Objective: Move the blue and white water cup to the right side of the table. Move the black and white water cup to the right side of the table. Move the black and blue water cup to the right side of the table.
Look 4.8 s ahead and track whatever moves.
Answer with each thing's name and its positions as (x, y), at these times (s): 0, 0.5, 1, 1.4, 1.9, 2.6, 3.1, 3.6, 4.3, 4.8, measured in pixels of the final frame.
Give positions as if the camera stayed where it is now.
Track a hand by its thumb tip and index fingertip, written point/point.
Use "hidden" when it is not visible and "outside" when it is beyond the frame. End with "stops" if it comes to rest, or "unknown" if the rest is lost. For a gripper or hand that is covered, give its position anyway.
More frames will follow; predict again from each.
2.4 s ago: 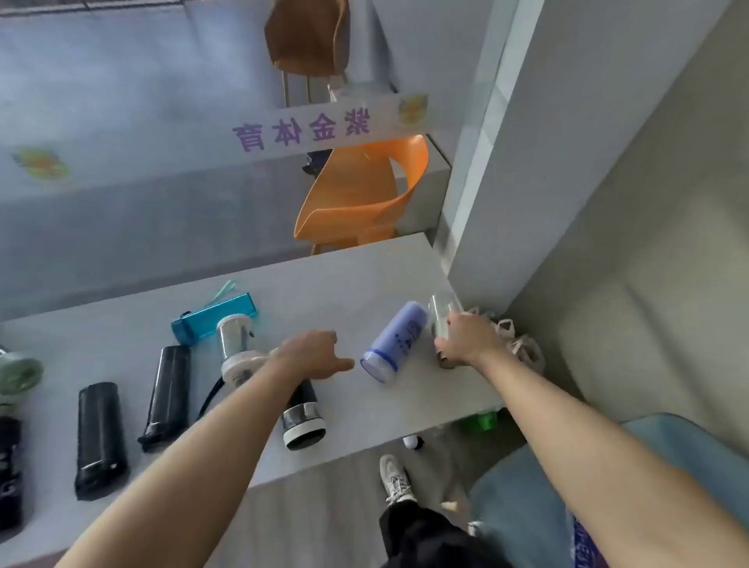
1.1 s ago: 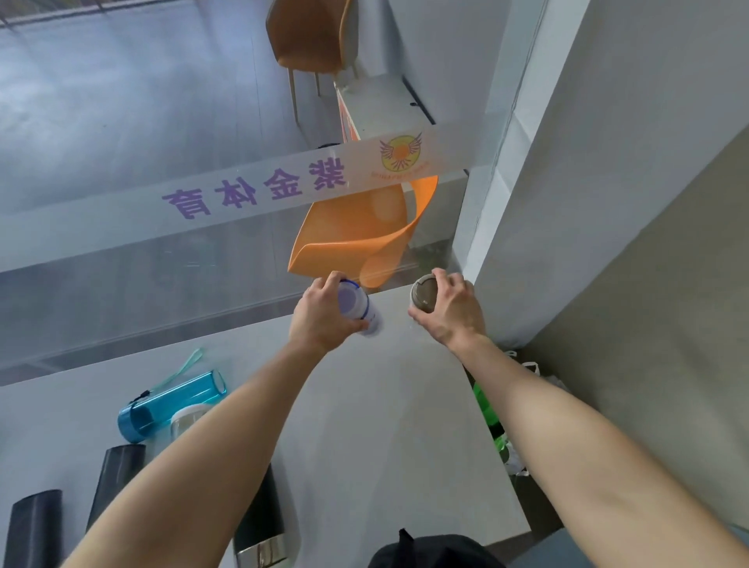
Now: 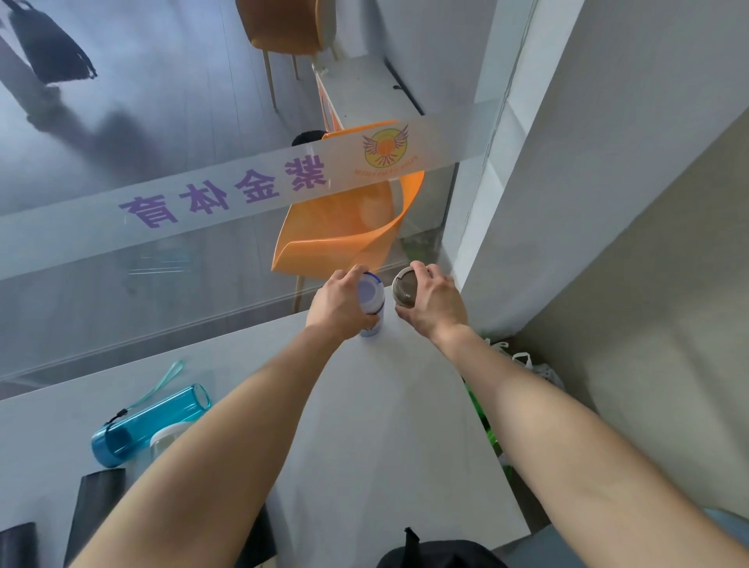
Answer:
black thermos with silver and white band: (260, 541) (260, 541) (251, 550) (272, 511) (386, 378) (416, 365) stops
small clear cup with white lid: (169, 439) (169, 439) (166, 489) (187, 472) (255, 424) (341, 396) (361, 387) (337, 389) stops
teal bottle with strap: (152, 424) (152, 424) (152, 424) (152, 424) (152, 424) (152, 424) (152, 424) (152, 424) (178, 418) (265, 426)
dark gray bottle with wrist strap: (96, 509) (96, 509) (96, 509) (96, 509) (96, 509) (96, 509) (96, 509) (96, 509) (115, 536) (174, 422)
left hand: (379, 317)/(366, 270) (311, 362)/(292, 342) (213, 520)/(185, 508) (191, 525)/(138, 497) (265, 465)/(233, 420) (328, 410)/(328, 371) (358, 416)/(364, 347) (175, 474)/(165, 433) (101, 550)/(148, 514) (188, 458)/(181, 418)
right hand: (397, 307)/(416, 265) (414, 359)/(424, 349) (277, 517)/(234, 500) (310, 497)/(280, 468) (375, 415)/(402, 388) (414, 423)/(429, 414) (403, 449)/(412, 437) (267, 479)/(275, 460) (186, 435)/(180, 400) (246, 448)/(282, 418)

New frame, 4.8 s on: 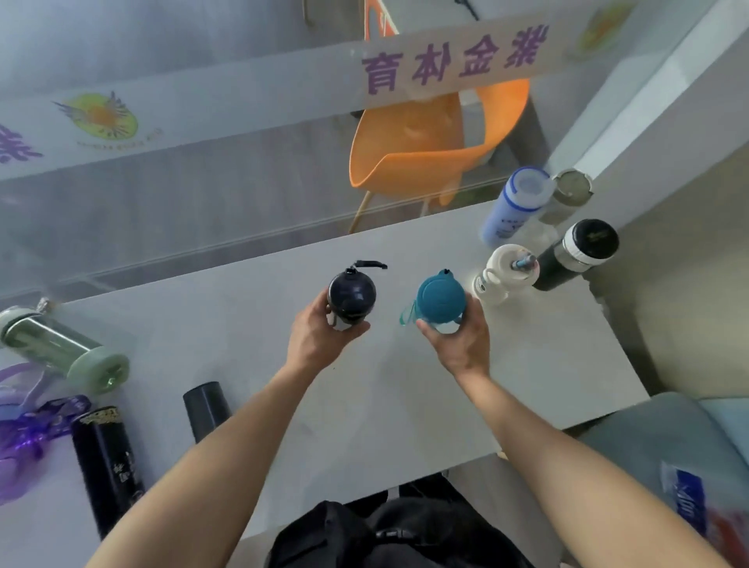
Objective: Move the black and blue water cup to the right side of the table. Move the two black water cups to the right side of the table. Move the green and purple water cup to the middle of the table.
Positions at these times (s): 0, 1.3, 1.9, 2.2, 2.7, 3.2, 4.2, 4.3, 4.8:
teal bottle with strap: (440, 301) (481, 328) stops
dark gray bottle with wrist strap: (350, 297) (429, 303) stops
dark gray bottle with black lid: (208, 410) (213, 436) (240, 423) (273, 375) (391, 351) (398, 347) (437, 355) stops
tall black thermos with gold print: (109, 468) (109, 468) (129, 466) (164, 409) (278, 332) (329, 324) (342, 328) stops
left hand: (367, 327)/(348, 297) (237, 448)/(226, 440) (164, 502)/(114, 501) (157, 472)/(134, 445) (284, 351)/(250, 310) (338, 338)/(323, 291) (38, 421)/(27, 411) (3, 420)/outside (19, 423)/outside
right hand: (418, 321)/(449, 296) (356, 426)/(351, 414) (216, 482)/(246, 433) (257, 429)/(290, 393) (367, 374)/(399, 338) (377, 380)/(414, 335) (92, 404)/(122, 371) (64, 406)/(97, 372) (29, 368)/(71, 320)

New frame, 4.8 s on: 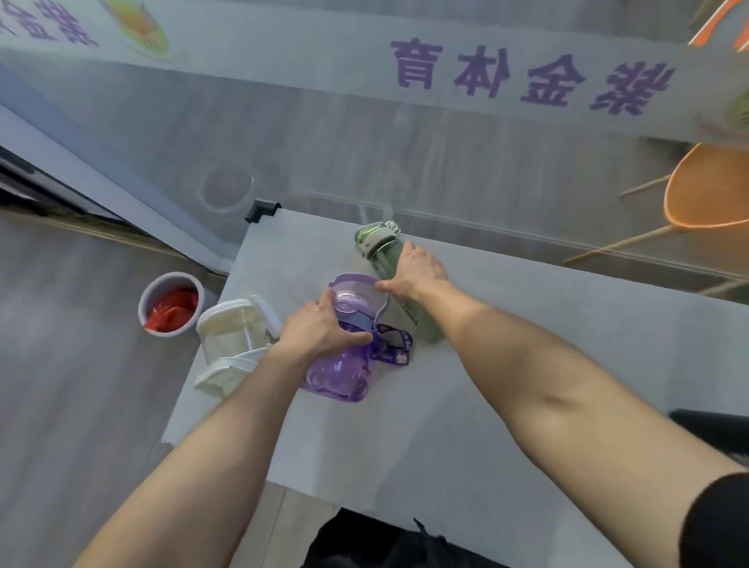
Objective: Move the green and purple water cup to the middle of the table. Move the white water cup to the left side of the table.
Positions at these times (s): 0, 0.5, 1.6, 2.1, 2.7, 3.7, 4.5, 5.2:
translucent green bottle: (398, 279) (495, 286) (658, 404) (677, 429) (685, 429) stops
purple jug with strap: (344, 348) (353, 351) (475, 387) (528, 391) stops
clear jug with cream lid and handle: (235, 345) (235, 345) (235, 345) (235, 345) (235, 345) (291, 336) (285, 313) (285, 313)
left hand: (373, 335)/(330, 288) (396, 327)/(355, 297) (520, 410)/(487, 338) (570, 434)/(524, 354) (393, 404)/(384, 390) (275, 389)/(293, 306) (247, 336)/(229, 287) (447, 489)/(451, 431)
right hand: (373, 282)/(409, 252) (468, 285)/(510, 267) (615, 408)/(674, 387) (626, 436)/(691, 407) (477, 462)/(483, 440) (286, 398)/(327, 347) (325, 382)/(346, 347) (567, 543)/(584, 490)

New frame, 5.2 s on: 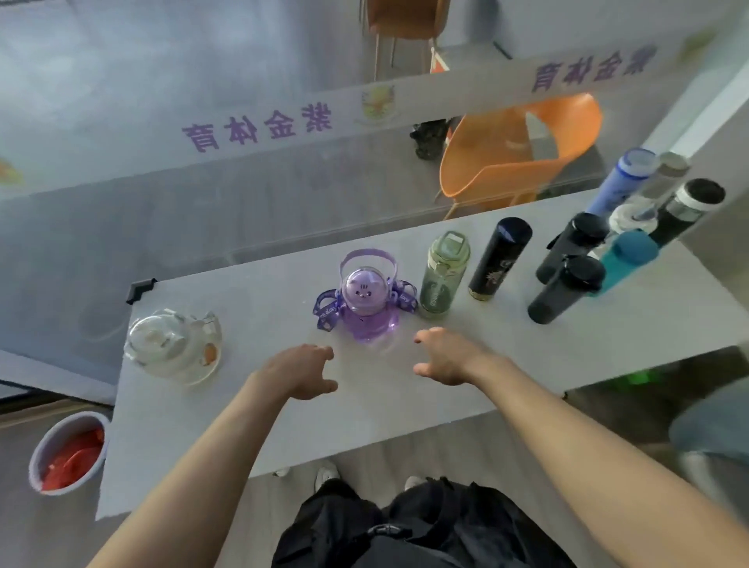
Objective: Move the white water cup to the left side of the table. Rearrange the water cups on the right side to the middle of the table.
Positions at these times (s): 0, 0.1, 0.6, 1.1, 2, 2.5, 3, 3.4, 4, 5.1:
lavender bottle with blue-rimmed lid: (621, 182) (621, 182) (621, 182) (621, 182) (626, 171) (603, 176) stops
clear bottle with olive lid: (661, 179) (661, 179) (661, 179) (661, 179) (659, 165) (633, 170) (629, 170) (633, 170) (642, 171) (642, 171)
black thermos with silver and white band: (683, 212) (683, 212) (683, 212) (683, 212) (683, 212) (683, 212) (683, 212) (683, 212) (683, 212) (633, 211)
small clear cup with white lid: (631, 218) (631, 218) (631, 218) (631, 218) (631, 218) (631, 218) (631, 218) (631, 218) (631, 218) (573, 193)
left hand: (336, 382)/(330, 351) (366, 377)/(361, 347) (495, 324)/(494, 295) (614, 207)/(601, 190) (645, 181)/(623, 144) (623, 186)/(604, 155) (619, 187)/(604, 156) (613, 190)/(599, 155) (590, 229)/(575, 212) (573, 213)/(546, 186)
right hand: (416, 365)/(419, 337) (446, 364)/(448, 335) (564, 341)/(578, 315) (674, 215)/(674, 208) (661, 166)/(662, 138) (635, 185)/(630, 157) (628, 185)/(629, 155) (628, 186)/(632, 155) (677, 159)/(676, 166) (635, 221)/(638, 195)

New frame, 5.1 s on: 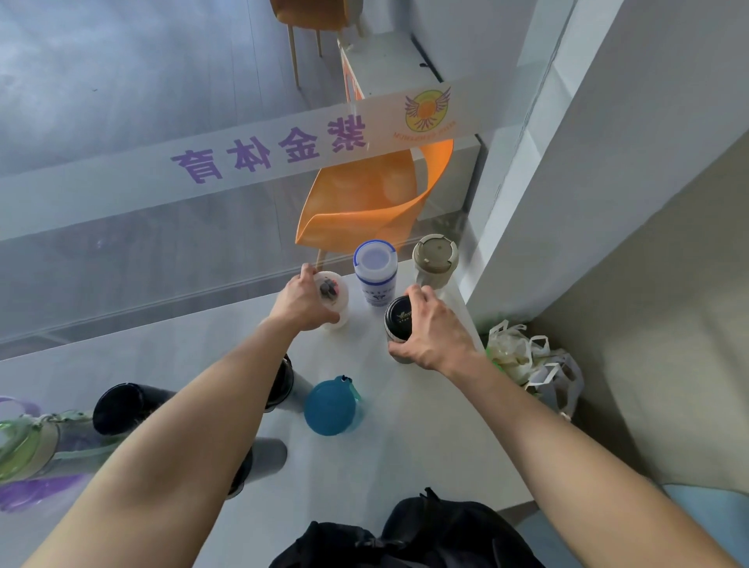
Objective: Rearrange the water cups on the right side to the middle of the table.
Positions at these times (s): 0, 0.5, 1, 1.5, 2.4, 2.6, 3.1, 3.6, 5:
teal bottle with strap: (334, 406) (334, 406) (334, 406) (326, 408) (279, 367) (274, 369) (255, 357) (238, 318) (242, 314)
dark gray bottle with wrist strap: (288, 385) (288, 385) (288, 385) (284, 384) (210, 323) (210, 325) (192, 325) (181, 331) (172, 326)
left hand: (338, 320)/(316, 277) (322, 321)/(308, 276) (291, 316)/(267, 283) (289, 404)/(285, 345) (214, 324)/(202, 283) (210, 344)/(211, 286) (195, 339)/(194, 285) (185, 348)/(185, 297) (117, 334)/(119, 334)
right hand: (392, 346)/(409, 304) (390, 346)/(407, 304) (369, 326)/(403, 287) (318, 443)/(316, 377) (260, 390)/(282, 338) (257, 389)/(275, 336) (248, 378)/(251, 327) (235, 336)/(232, 290) (205, 367)/(230, 358)

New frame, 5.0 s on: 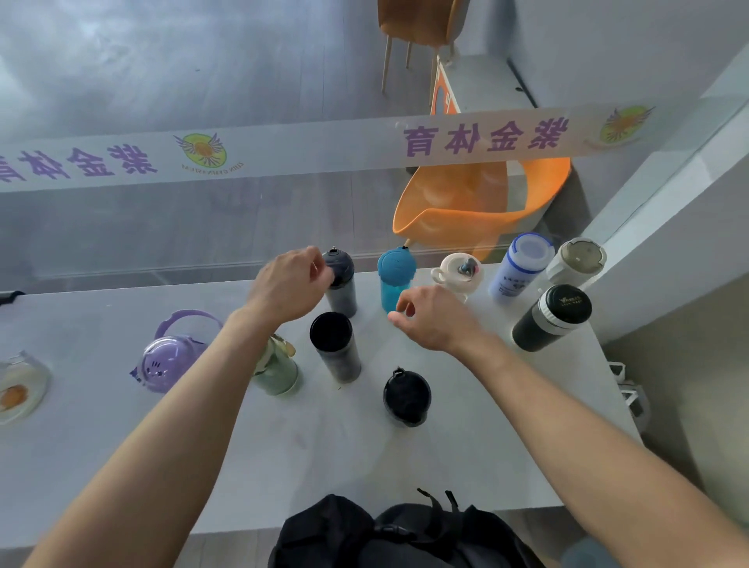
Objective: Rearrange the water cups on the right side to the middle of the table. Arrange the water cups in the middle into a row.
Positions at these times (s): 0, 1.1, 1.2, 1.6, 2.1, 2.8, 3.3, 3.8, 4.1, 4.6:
dark gray bottle with black lid: (407, 397) (363, 398) (358, 397) (339, 369) (324, 340) (275, 298) (272, 290) (268, 289) (262, 289) (273, 291)
tall black thermos with gold print: (336, 345) (258, 447) (252, 450) (239, 446) stops
translucent green bottle: (275, 365) (275, 365) (275, 365) (275, 365) (249, 350) (186, 277) (165, 288) (161, 292) (161, 295) (152, 286)
left hand: (330, 270)/(323, 271) (265, 465)/(255, 401) (269, 460)/(252, 393) (253, 374)/(206, 344) (253, 348)/(252, 309) (200, 281)/(187, 247) (176, 286)/(162, 250) (166, 294)/(149, 248) (170, 293)/(153, 239) (284, 308)/(280, 248)
right hand: (389, 312)/(402, 311) (353, 415)/(364, 369) (347, 414)/(359, 368) (324, 384)/(343, 340) (309, 351)/(332, 305) (265, 312)/(283, 274) (256, 296)/(282, 268) (250, 295)/(278, 263) (242, 300)/(279, 261) (304, 331)/(323, 312)

